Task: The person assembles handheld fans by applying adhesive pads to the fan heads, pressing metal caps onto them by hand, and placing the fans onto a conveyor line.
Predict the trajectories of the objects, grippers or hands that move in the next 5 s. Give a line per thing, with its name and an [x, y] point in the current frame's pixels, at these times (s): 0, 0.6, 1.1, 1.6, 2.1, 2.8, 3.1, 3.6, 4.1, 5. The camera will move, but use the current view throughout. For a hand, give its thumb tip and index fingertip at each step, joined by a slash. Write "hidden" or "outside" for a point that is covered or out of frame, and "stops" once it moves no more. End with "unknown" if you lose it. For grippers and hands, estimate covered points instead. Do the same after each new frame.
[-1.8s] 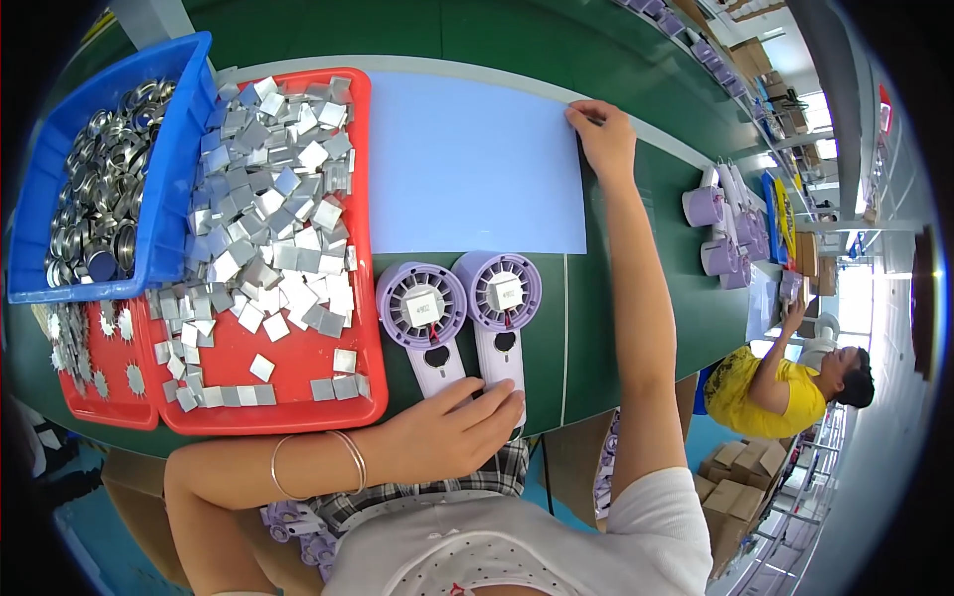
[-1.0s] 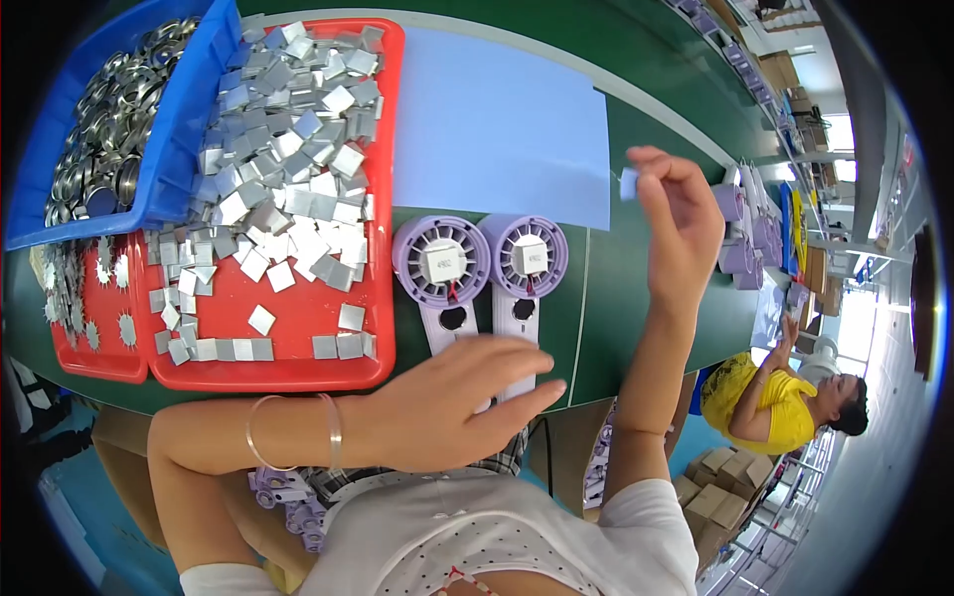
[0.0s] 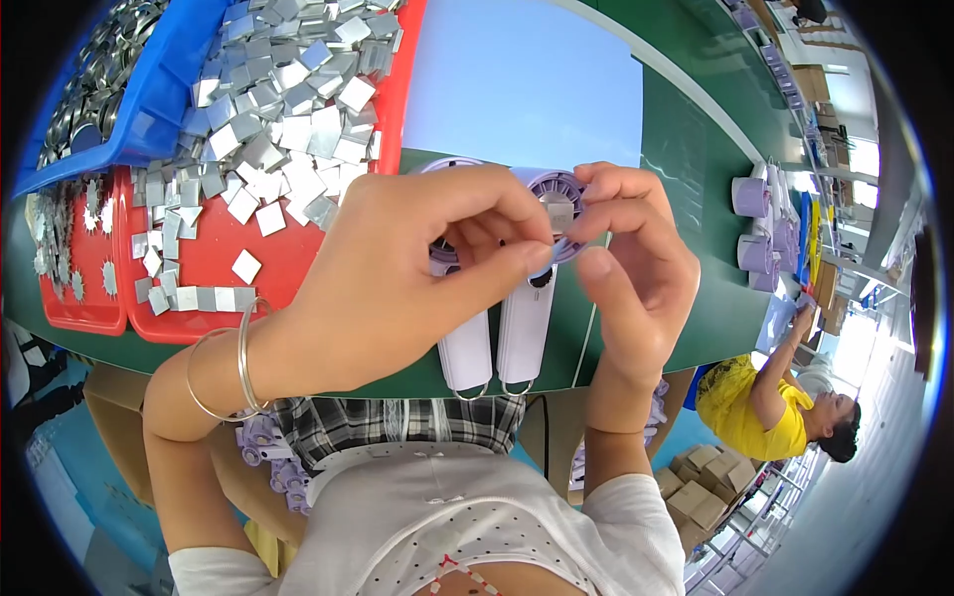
small blue adhesive pad: [555, 253] [605, 221] [569, 227] [573, 224] [586, 226] [572, 223] [577, 223] [578, 222] [576, 223] [566, 224]
left hand: [532, 263]/[531, 237] [504, 370]/[532, 351] [501, 384]/[516, 364] [503, 385]/[513, 366] [502, 386]/[514, 366] [505, 388]/[518, 363] [505, 386]/[519, 364] [504, 388]/[518, 365] [503, 386]/[517, 364] [497, 382]/[506, 366]
right hand: [563, 263]/[576, 237] [610, 230]/[617, 222] [571, 233]/[582, 228] [573, 227]/[586, 223] [581, 233]/[593, 223] [582, 217]/[588, 227] [588, 216]/[590, 226] [590, 218]/[591, 224] [588, 224]/[612, 211] [552, 228]/[595, 231]

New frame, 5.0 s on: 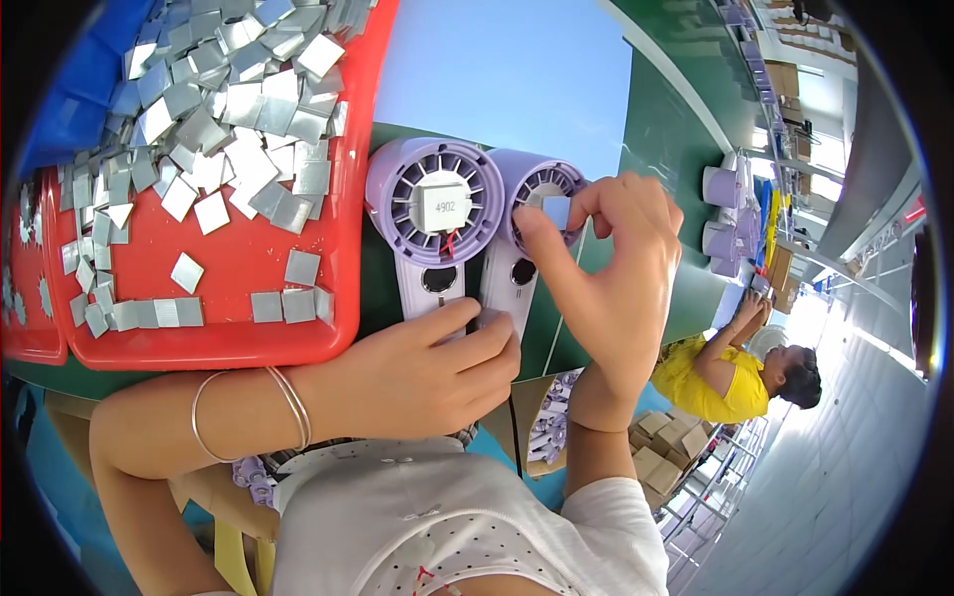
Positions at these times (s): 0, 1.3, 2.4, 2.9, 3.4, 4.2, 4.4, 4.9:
small blue adhesive pad: hidden [630, 53] [660, 92] [419, 220] [432, 211] [426, 211] [426, 209] [442, 204]
right hand: [539, 215]/[586, 221] [632, 62]/[639, 50] [673, 95]/[681, 88] [483, 217]/[509, 187] [492, 204]/[518, 183] [495, 195]/[530, 171] [495, 194]/[532, 175] [486, 203]/[516, 152]

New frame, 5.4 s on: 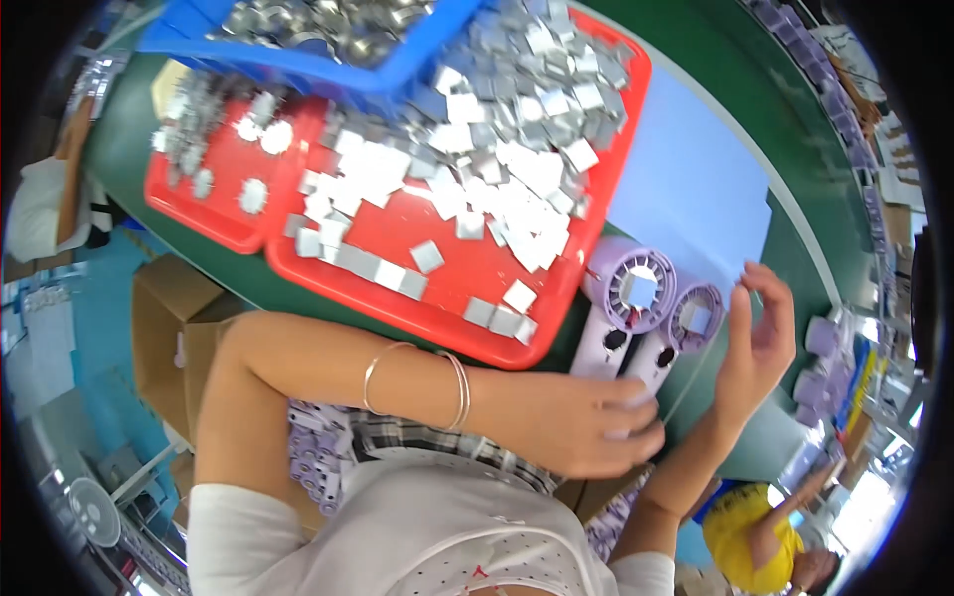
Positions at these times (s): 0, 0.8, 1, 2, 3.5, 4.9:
left hand: [592, 446]/[619, 432] [356, 48]/[365, 38] [327, 42]/[337, 33] [563, 316]/[577, 297] [606, 446]/[609, 441] [580, 428]/[600, 407]
right hand: [732, 291]/[742, 279] [699, 331]/[710, 325] [675, 323]/[687, 317] [586, 376]/[643, 356] [663, 346]/[689, 299] [675, 333]/[692, 292]

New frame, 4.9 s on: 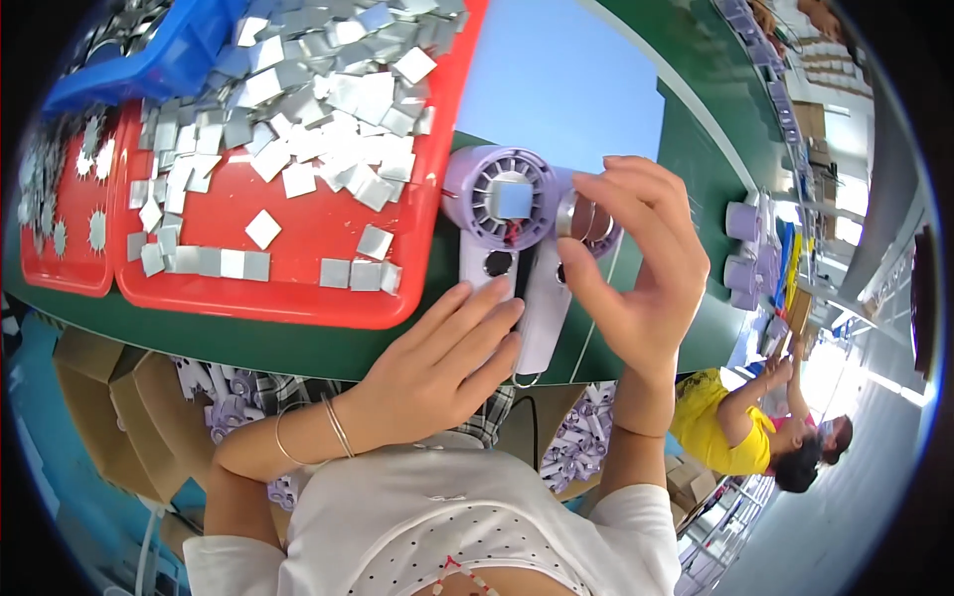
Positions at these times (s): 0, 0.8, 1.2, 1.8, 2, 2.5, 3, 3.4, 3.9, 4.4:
purple handheld fan: [498, 235] [453, 256] [445, 247] [433, 222] [424, 228] [459, 214] [559, 75] hidden outside outside
purple handheld fan: [563, 265] [526, 306] [526, 306] [517, 281] [508, 295] [507, 282] [635, 165] outside outside outside
round metal cap: [586, 218] hidden hidden [575, 232] [596, 268] [510, 243] [658, 119] hidden outside hidden
round metal cap: hidden [450, 189] [436, 181] [462, 159] [459, 166] [533, 190] [666, 44] hidden outside hidden
left hand: [492, 366]/[507, 339] [435, 360]/[458, 333] [426, 343]/[450, 322] [423, 319]/[429, 276] [428, 326]/[413, 284] [461, 338]/[456, 280] [529, 241]/[514, 135] outside outside outside
right hand: [570, 239]/[579, 188] [447, 228]/[443, 178] [437, 226]/[438, 175] [490, 262]/[532, 152] [468, 273]/[533, 164] [555, 286]/[616, 216] [571, 302]/[617, 249] [549, 308]/[594, 263] [552, 287]/[561, 266] [550, 309]/[553, 319]

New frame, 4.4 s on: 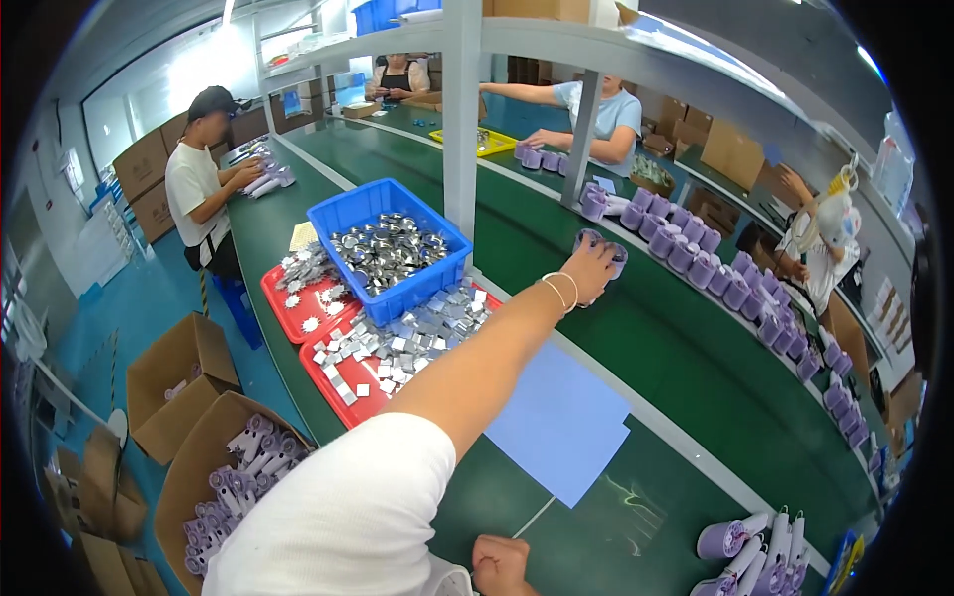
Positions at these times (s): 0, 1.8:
purple handheld fan: [587, 246] [639, 278]
purple handheld fan: [611, 264] [658, 291]
right hand: [480, 558]/[475, 563] [474, 529]/[472, 535]

